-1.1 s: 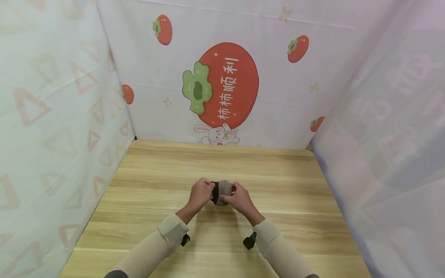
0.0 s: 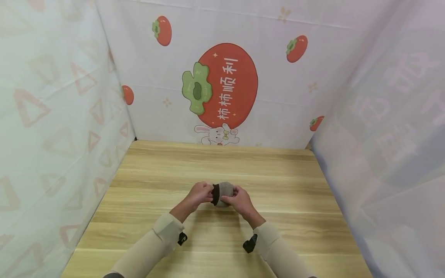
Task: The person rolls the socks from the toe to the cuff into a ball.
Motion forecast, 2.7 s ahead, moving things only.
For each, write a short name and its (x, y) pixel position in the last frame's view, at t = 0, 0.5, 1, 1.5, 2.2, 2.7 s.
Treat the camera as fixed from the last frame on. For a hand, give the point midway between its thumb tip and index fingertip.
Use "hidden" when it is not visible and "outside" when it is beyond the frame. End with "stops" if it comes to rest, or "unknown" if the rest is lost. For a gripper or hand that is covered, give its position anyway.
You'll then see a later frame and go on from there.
gray sock bundle with dark brown cuff: (222, 194) (221, 193) (221, 193) (220, 195) (219, 204) (218, 208)
left hand: (213, 190) (215, 195) (215, 192) (214, 195) (212, 204) (212, 208)
right hand: (224, 195) (223, 194) (222, 193) (222, 192) (223, 202) (222, 208)

